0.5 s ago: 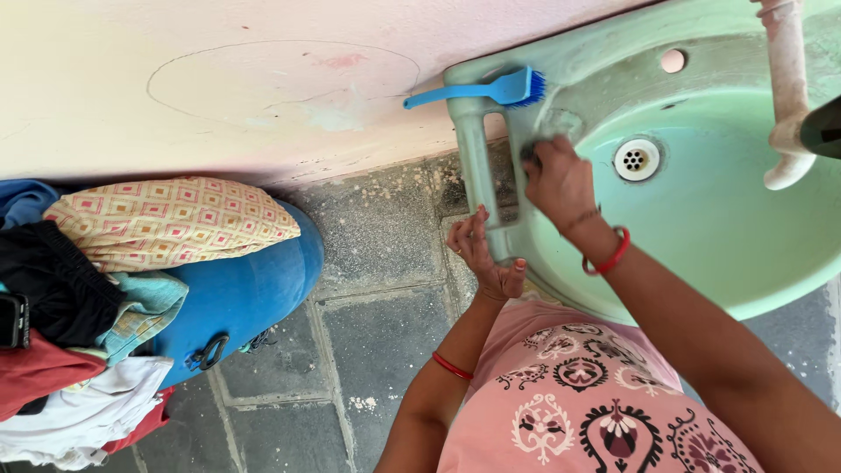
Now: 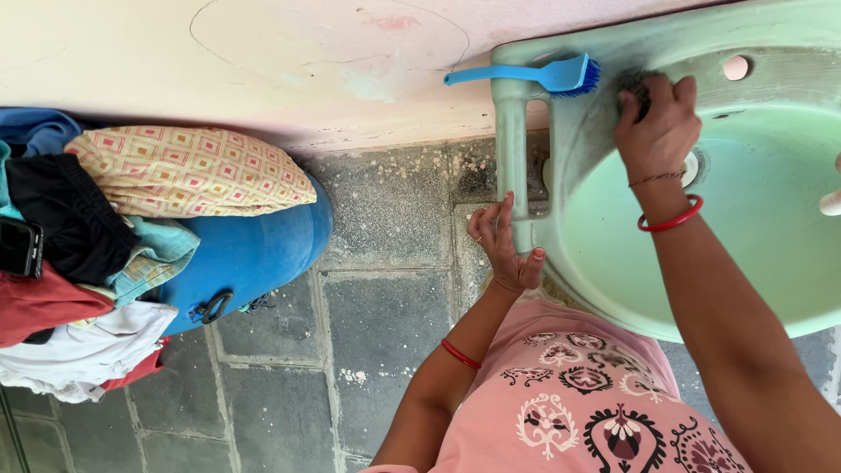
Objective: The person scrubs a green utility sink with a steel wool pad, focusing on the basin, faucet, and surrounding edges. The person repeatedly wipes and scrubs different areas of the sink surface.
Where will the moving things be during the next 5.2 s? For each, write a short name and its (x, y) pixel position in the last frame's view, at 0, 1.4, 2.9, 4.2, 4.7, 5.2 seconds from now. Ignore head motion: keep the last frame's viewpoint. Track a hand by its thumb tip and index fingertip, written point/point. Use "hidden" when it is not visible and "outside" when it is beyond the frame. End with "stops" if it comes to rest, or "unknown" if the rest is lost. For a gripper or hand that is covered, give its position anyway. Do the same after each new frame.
dark steel wool pad: (636, 93) (757, 60) outside hidden (763, 14) (825, 17)
left hand: (540, 248)/(507, 196) (544, 242)/(516, 194) (545, 235)/(515, 190) (591, 219)/(568, 180) (575, 222)/(549, 180) (587, 216)/(566, 176)
right hand: (620, 103)/(634, 95) (731, 73)/(741, 56) (770, 49)/(772, 51) unknown

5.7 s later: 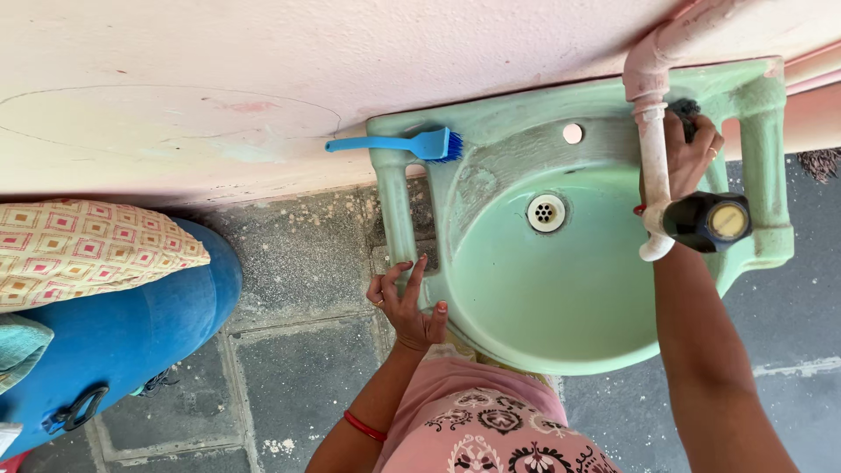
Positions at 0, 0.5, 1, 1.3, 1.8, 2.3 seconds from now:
dark steel wool pad: (683, 116) (610, 122) (572, 125) (604, 140) (559, 166) (532, 167)
right hand: (648, 130)/(662, 115) (608, 132)/(603, 120) (561, 143)/(559, 128) (599, 137)/(613, 136) (558, 177)/(563, 165) (549, 167)/(553, 157)

